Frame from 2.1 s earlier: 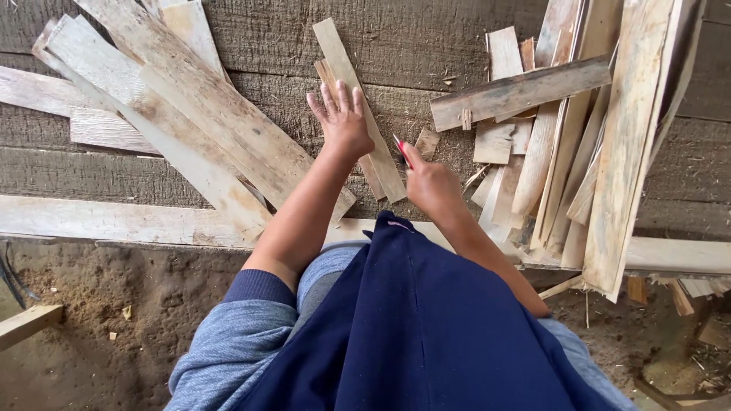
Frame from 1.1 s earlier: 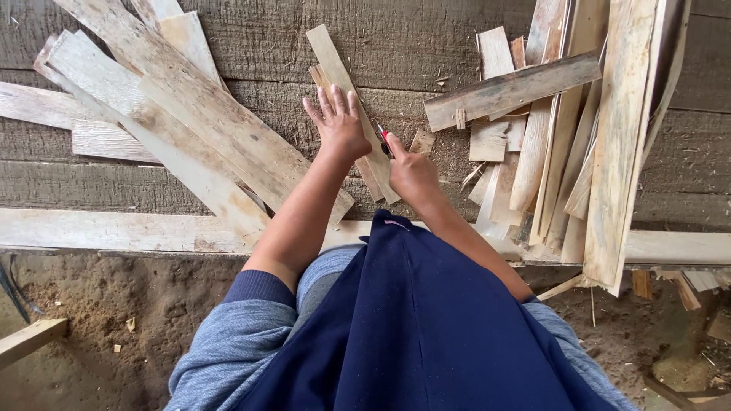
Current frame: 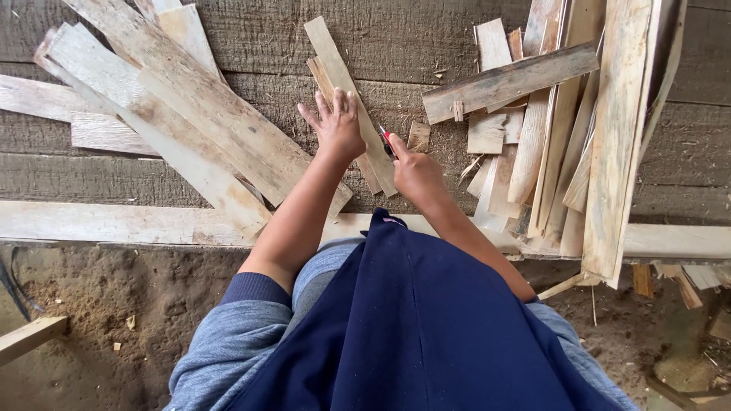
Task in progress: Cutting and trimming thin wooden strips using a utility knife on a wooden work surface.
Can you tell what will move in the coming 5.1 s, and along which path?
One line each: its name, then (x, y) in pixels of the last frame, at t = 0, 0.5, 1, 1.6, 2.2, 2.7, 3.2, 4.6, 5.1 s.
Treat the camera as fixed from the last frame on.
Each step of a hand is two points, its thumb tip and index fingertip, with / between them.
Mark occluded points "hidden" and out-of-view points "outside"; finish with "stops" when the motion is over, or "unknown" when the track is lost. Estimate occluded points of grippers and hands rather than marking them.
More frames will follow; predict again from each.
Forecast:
red utility knife: (387, 138) (385, 155) (403, 169) (386, 130) (331, 59) (345, 71) (368, 113) (370, 130) (384, 149)
narrow straight pale wooden slat: (351, 105) (346, 104) (350, 106) (344, 102) (336, 95) (342, 97) (338, 99) (400, 82) (409, 91)
short tan strip with an orange-stained end: (342, 128) (342, 128) (342, 128) (342, 128) (342, 128) (342, 128) (335, 123) (314, 118) (336, 107)
left hand: (354, 145)/(348, 95) (365, 149)/(344, 93) (360, 148)/(344, 92) (362, 150)/(345, 93) (362, 156)/(348, 100) (363, 158)/(347, 100) (345, 132)/(326, 104) (330, 139)/(306, 115) (334, 153)/(326, 131)
right hand: (400, 162)/(393, 138) (396, 179)/(389, 154) (415, 189)/(405, 169) (401, 154)/(398, 127) (365, 100)/(357, 73) (371, 117)/(363, 92) (372, 152)/(386, 133) (385, 147)/(395, 133) (369, 154)/(375, 124)

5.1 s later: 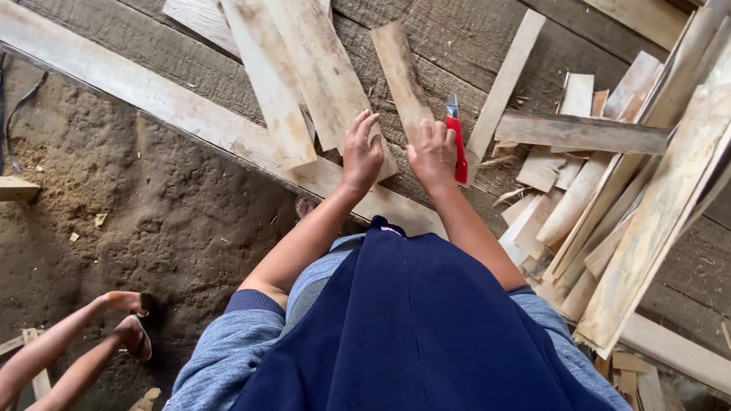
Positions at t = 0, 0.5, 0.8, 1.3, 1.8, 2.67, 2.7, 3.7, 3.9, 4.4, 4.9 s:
red utility knife: (456, 143) (456, 143) (456, 143) (463, 125) (359, 90) (390, 96) (390, 98) (241, 40) (183, 8) (158, 7) (187, 23)
short tan strip with an orange-stained end: (408, 95) (331, 90) (331, 90) (331, 90) (331, 90) (415, 135) (414, 137) (324, 101) (268, 68) (240, 65) (241, 90)
bundle of thin pale wooden strips: (295, 69) (295, 69) (252, 59) (266, 41) (280, 53) (345, 102) (345, 102) (211, 58) (159, 35) (138, 19) (146, 23)
long brown-speckled wooden strip: (326, 63) (326, 63) (326, 63) (326, 63) (307, 49) (365, 104) (365, 104) (250, 57) (196, 34) (179, 17) (185, 20)
left hand: (380, 138)/(380, 115) (303, 127)/(272, 107) (329, 134)/(295, 104) (395, 173)/(403, 144) (323, 121)/(287, 86) (380, 156)/(364, 158) (381, 157)/(364, 158) (327, 136)/(327, 130) (282, 104)/(288, 124) (274, 103)/(277, 104) (248, 98)/(251, 95)
right hand: (410, 149)/(425, 122) (383, 121)/(400, 104) (374, 127)/(384, 104) (458, 157)/(476, 139) (379, 119)/(385, 96) (400, 116)/(410, 109) (401, 116)/(410, 109) (329, 79)/(342, 70) (298, 60)/(308, 49) (290, 92)/(302, 56) (287, 92)/(305, 56)

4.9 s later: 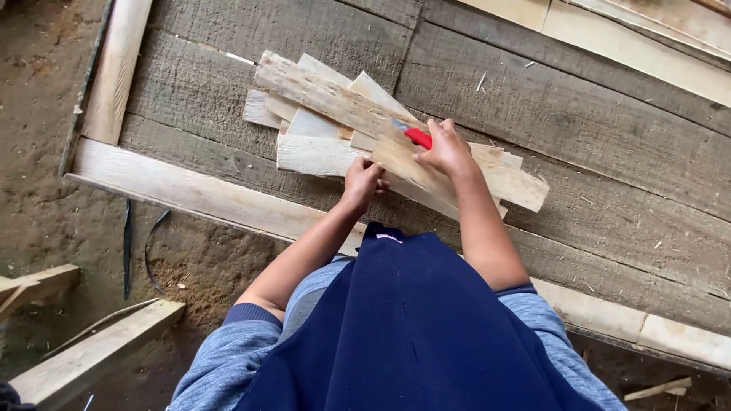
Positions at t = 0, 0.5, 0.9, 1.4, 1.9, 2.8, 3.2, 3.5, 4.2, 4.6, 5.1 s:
red utility knife: (418, 137) (454, 125) (446, 116) (451, 131) (449, 146) (471, 120) (463, 115) (469, 136) (434, 70) (415, 56) (409, 57)
short tan strip with an orange-stained end: (440, 179) (478, 208) (478, 208) (478, 208) hidden hidden hidden hidden hidden hidden hidden
bundle of thin pale wooden strips: (388, 143) (396, 207) stops
long brown-speckled wooden strip: (400, 131) (431, 137) (400, 119) (399, 127) (383, 148) (385, 202) stops
plain whitish wooden strip: hidden hidden hidden hidden (466, 171) (445, 132) (368, 117) (352, 100) (314, 27) (298, 21) (294, 12)
left hand: (378, 168)/(376, 164) (386, 156)/(376, 147) (372, 128)/(375, 127) (360, 125)/(362, 128) (348, 158)/(349, 157) (372, 174)/(366, 187) (334, 113)/(337, 115) (308, 99)/(312, 102) (320, 63)/(288, 24) (306, 51)/(275, 13) (306, 46)/(269, 5)
right hand: (415, 159)/(428, 125) (455, 140)/(459, 130) (444, 130)/(446, 117) (451, 146)/(450, 131) (447, 169)/(457, 145) (464, 137)/(469, 124) (459, 128)/(464, 111) (451, 139)/(460, 124) (414, 72)/(425, 65) (401, 68)/(411, 56) (386, 75)/(406, 56)

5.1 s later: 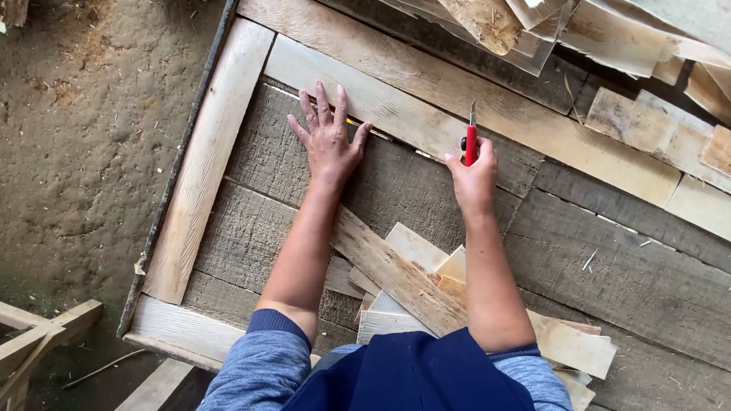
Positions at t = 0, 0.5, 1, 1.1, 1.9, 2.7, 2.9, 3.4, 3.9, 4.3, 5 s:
red utility knife: (471, 143) (464, 144) (462, 148) (462, 148) (495, 206) (537, 246) (547, 243) (523, 241) (469, 196) (451, 171) (466, 164)
plain whitish wooden strip: (368, 99) (366, 92) (365, 93) (365, 93) (455, 116) stops
pale wooden strip with a yellow streak: (528, 320) (528, 320) (528, 320) (528, 320) (528, 320) (539, 268) (549, 277) (447, 213) (405, 159) (374, 136) (369, 127)
left hand: (370, 125)/(342, 88) (372, 120)/(341, 83) (373, 121)/(341, 84) (372, 121)/(340, 85) (378, 162)/(377, 135) (459, 249)/(455, 213) (477, 231)/(483, 219) (358, 167)/(361, 175) (351, 168)/(334, 142) (371, 164)/(348, 128) (364, 147)/(342, 118)
right hand: (446, 157)/(468, 141) (445, 160)/(464, 136) (449, 157)/(463, 136) (448, 159)/(463, 136) (486, 218)/(491, 205) (526, 255)/(530, 246) (534, 247)/(542, 239) (500, 258)/(530, 214) (451, 215)/(479, 179) (437, 189)/(459, 149) (457, 169)/(473, 145)

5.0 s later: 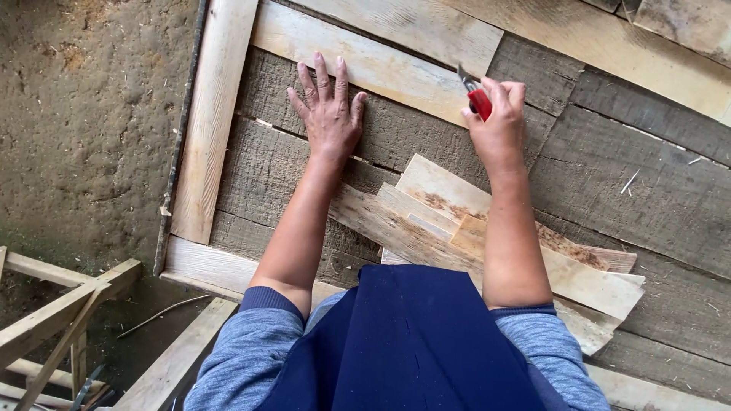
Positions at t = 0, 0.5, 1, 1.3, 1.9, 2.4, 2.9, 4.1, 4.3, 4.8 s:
red utility knife: (479, 102) (497, 61) (498, 60) (498, 61) (504, 57) (503, 57) (504, 57) (489, 110) (491, 103) (493, 98)
plain whitish wooden strip: (400, 21) (393, 17) (394, 16) (391, 19) (388, 19) (383, 18) (380, 22) (373, 14) stops
left hand: (364, 91)/(336, 59) (388, 32)/outside (392, 21)/outside (391, 24)/outside (391, 26)/outside (390, 29)/outside (390, 27)/outside (357, 93)/(322, 52) (357, 88)/(323, 47) (357, 85)/(327, 45)
right hand: (469, 108)/(486, 78) (484, 69)/(510, 39) (481, 69)/(508, 37) (479, 72)/(505, 39) (481, 77)/(505, 47) (477, 76)/(503, 46) (477, 76)/(503, 46) (465, 125)/(491, 97) (464, 121)/(491, 93) (464, 119)/(491, 97)

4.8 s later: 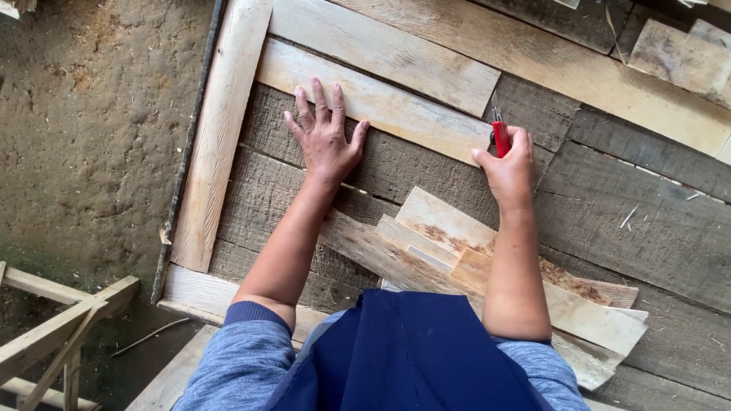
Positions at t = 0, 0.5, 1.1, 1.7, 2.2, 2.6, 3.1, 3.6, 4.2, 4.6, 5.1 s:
red utility knife: (500, 137) (511, 129) (508, 125) (518, 139) (495, 215) (524, 196) (482, 187) (431, 151) (476, 152) (488, 164) (486, 169)
pale wooden strip with a yellow streak: (375, 103) (376, 103) (376, 103) (380, 107) (385, 79) stops
pale wooden strip with rusty blotches: (513, 256) (513, 256) (513, 256) (513, 256) (524, 251) (535, 224) (435, 167) (381, 132) (370, 124) stops
left hand: (367, 121)/(339, 83) (368, 122)/(341, 84) (369, 124)/(344, 86) (373, 128)/(345, 89) (420, 213)/(424, 186) (417, 172)/(421, 156) (326, 129)/(304, 99) (363, 146)/(345, 111) (360, 142)/(341, 110) stops
right hand: (471, 156)/(499, 136) (481, 148)/(499, 138) (487, 139)/(502, 137) (503, 147)/(511, 144) (486, 234)/(496, 213) (507, 203)/(518, 189) (469, 202)/(495, 158) (419, 169)/(439, 123) (464, 153)/(479, 137) (463, 184)/(496, 142) (464, 185)/(491, 146)

